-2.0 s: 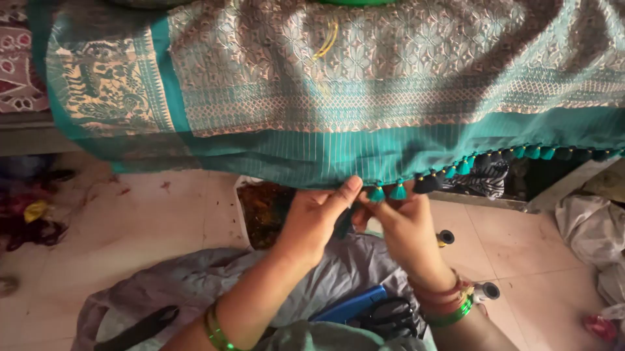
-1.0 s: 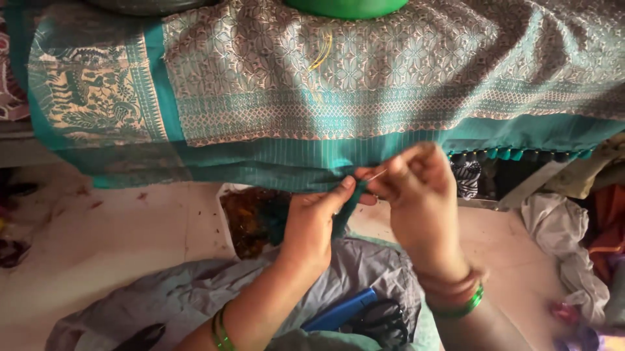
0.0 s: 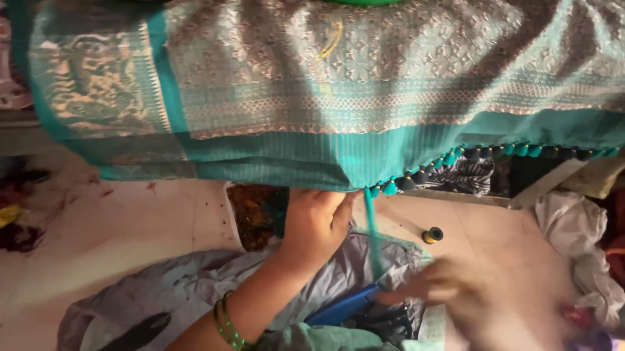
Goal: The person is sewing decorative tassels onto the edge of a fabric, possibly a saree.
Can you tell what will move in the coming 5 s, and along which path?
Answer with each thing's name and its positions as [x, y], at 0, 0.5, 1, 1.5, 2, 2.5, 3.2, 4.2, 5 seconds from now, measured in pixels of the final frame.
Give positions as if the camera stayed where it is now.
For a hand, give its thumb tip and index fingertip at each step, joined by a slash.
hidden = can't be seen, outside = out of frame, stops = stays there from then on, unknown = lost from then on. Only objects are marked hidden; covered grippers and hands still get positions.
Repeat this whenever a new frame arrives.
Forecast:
blue plastic comb: [344, 307] [344, 307] [344, 307] [327, 317] [371, 278] [405, 216] [403, 200] [338, 311] [338, 311]
teal thread bundle with needle: [373, 232] [351, 186] [349, 202] [336, 205] [337, 202] [343, 201] [336, 220] [355, 198] [357, 206]
teal and gold saree: [316, 93] [317, 82] [303, 122] [298, 136] [308, 121] [316, 94] [317, 94] [322, 93] [334, 80]
left hand: [357, 194]/[360, 181] [348, 194]/[355, 195] [347, 181]/[348, 191] [351, 174]/[355, 183] [357, 169]/[345, 181] [350, 178]/[354, 192] [352, 177]/[356, 189] [355, 186]/[357, 188] [364, 191]/[363, 198]
right hand: [436, 301]/[427, 286] [373, 165]/[356, 167] [366, 204]/[351, 203] [350, 313]/[340, 303] [418, 268]/[405, 257] [432, 218]/[414, 213] [433, 206]/[415, 194] [368, 197]/[364, 211] [367, 198]/[363, 210]

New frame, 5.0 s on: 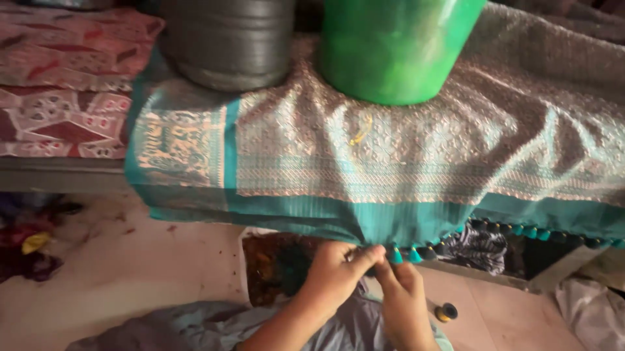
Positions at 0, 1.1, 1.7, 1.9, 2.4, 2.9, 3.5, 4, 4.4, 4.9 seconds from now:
teal thread bundle with needle: [371, 267] [361, 282] [358, 284] [374, 264] [371, 266] [351, 275] [341, 271] [339, 250] [338, 278] [339, 280]
thin gold thread: hidden [384, 222] [389, 249] [398, 265] [379, 263] [377, 264] [340, 239] [349, 240] [366, 255] [365, 255]
teal and gold saree: [359, 156] [365, 158] [350, 166] [345, 163] [343, 165] [354, 169] [342, 158] [345, 166] [346, 168] [350, 168]
left hand: [379, 252]/[377, 259] [381, 253]/[379, 266] [364, 244]/[371, 247] [371, 250]/[376, 257] [369, 248]/[377, 255] [369, 255]/[352, 263] [345, 246]/[352, 246] [350, 247]/[347, 237] [352, 254]/[356, 250] [343, 260]/[348, 248]
right hand: [380, 262]/[375, 273] [398, 264]/[398, 264] outside/[616, 321] [445, 289]/[437, 292] [385, 313]/[387, 271] [395, 289]/[388, 286] [329, 240]/[326, 234] [344, 232]/[344, 228] [386, 261]/[383, 253] [351, 232]/[343, 229]

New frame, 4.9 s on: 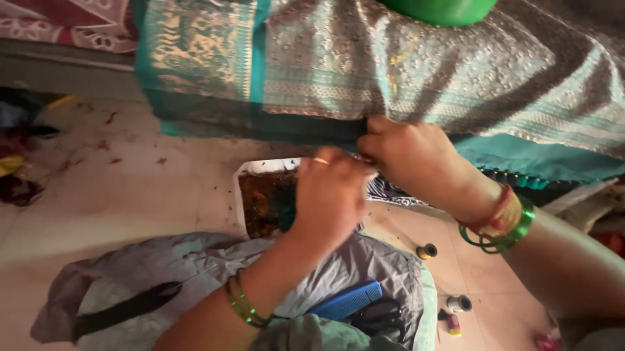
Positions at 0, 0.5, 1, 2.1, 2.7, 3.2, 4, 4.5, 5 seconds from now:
teal thread bundle with needle: [352, 207] [353, 209] hidden [386, 192] [389, 202] stops
thin gold thread: [384, 182] [384, 182] hidden [379, 177] [398, 182] [389, 177] [396, 176] [384, 189] [392, 194]
left hand: [363, 185]/[371, 173] [368, 185]/[371, 182] [362, 181]/[369, 173] [380, 180]/[371, 176] [392, 183]/[389, 177] [380, 181]/[378, 182] [376, 194]/[383, 190] [385, 198]/[376, 192] [390, 202]/[384, 194]
right hand: [376, 156]/[368, 153] [408, 182]/[405, 176] [379, 159]/[368, 156] [388, 175]/[384, 181] [403, 188]/[405, 180] [400, 178]/[405, 162] [412, 160]/[412, 160] [390, 184]/[389, 183] [406, 170]/[398, 172]

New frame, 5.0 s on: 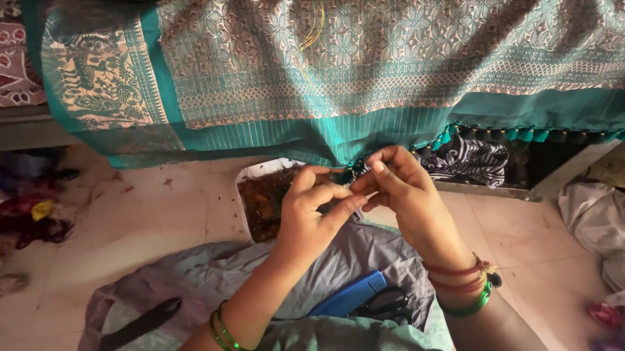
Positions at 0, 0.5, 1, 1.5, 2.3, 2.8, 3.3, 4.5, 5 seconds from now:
black-handled scissors: [381, 307] [381, 307] [381, 307] [381, 307] [381, 307] [381, 307] [381, 307] [423, 316] [437, 271]
teal thread bundle with needle: [347, 180] [347, 180] [347, 180] [347, 180] [347, 180] [347, 180] [347, 180] hidden [345, 209]
thin gold thread: [363, 191] [364, 174] [354, 172] [357, 172] [345, 158] [365, 176] [369, 182] [342, 173] [343, 168]
left hand: [360, 201]/[351, 193] [341, 183]/[363, 154] [343, 171]/[335, 176] [336, 164]/[337, 169] [337, 173]/[340, 173] [358, 177]/[355, 175] [346, 168]/[346, 169] [344, 186]/[337, 184] [337, 174]/[334, 180]
right hand: [378, 162]/[371, 164] [366, 183]/[374, 169] [375, 175]/[364, 169] [376, 175]/[370, 170] [355, 171]/[350, 158] [380, 176]/[372, 167] [390, 179]/[396, 174] [461, 326]/[438, 314] [466, 322]/[463, 310]

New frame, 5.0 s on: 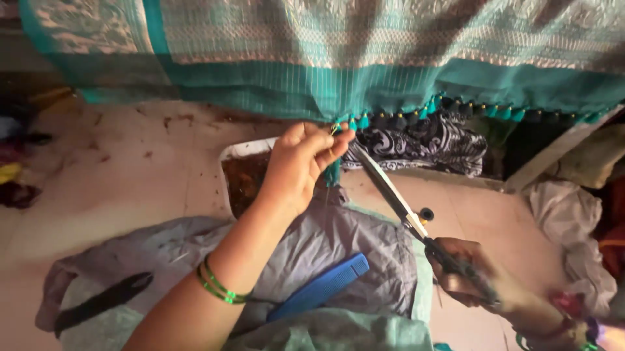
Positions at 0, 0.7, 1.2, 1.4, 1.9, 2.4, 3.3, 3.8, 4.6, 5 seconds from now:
black-handled scissors: [420, 232] [427, 223] [433, 178] [420, 164] [413, 166] [376, 278] stops
teal thread bundle with needle: [333, 171] [326, 158] [326, 163] [324, 170] [314, 178] [329, 210] [503, 264] [388, 215] [221, 272] [156, 319]
black thread bundle with needle: [104, 300] [104, 300] [104, 300] [104, 300] [104, 300] [104, 300] [104, 300] [104, 300] [212, 241] [96, 304]
left hand: [327, 135]/[324, 140] [327, 130]/[330, 120] [333, 137]/[342, 139] [331, 142]/[339, 145] [320, 149]/[328, 150] [331, 189]/[345, 195] [336, 109]/[329, 125] [347, 283]/[349, 259] [213, 246]/[217, 238] [172, 262]/[170, 261]
right hand: [444, 285]/[441, 277] [440, 261]/[451, 254] [443, 221]/[454, 190] [433, 201]/[458, 173] [448, 196]/[441, 183] [364, 274]/[348, 243] [524, 284]/[519, 272] [414, 247]/[406, 238] [292, 255]/[287, 241] [326, 271]/[320, 265]

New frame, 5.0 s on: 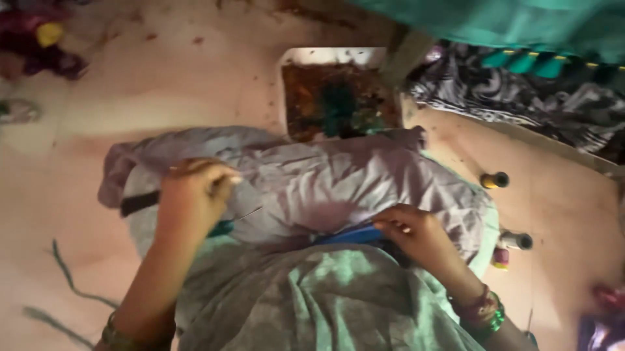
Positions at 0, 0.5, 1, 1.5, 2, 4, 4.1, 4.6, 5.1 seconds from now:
black thread bundle with needle: [156, 199] [355, 216] [538, 183] [512, 151] [508, 152] [467, 164] [560, 147] [523, 149] [444, 129]
teal and gold saree: [508, 24] [508, 24] outside outside outside outside outside outside outside
left hand: [230, 177]/[228, 176] [402, 241]/[392, 241] [463, 123]/[460, 117] [461, 127]/[465, 133] [460, 111]/[470, 140] [468, 121]/[487, 108] [467, 113]/[480, 108] [438, 99]/[439, 117] [446, 92]/[429, 113]
right hand: [380, 227]/[375, 220] [467, 190]/[450, 183] [528, 172]/[523, 158] [466, 142]/[455, 138] [463, 141]/[476, 129] [478, 313]/[462, 313] [427, 268]/[415, 271] [479, 72]/[451, 101] [432, 126]/[424, 118]

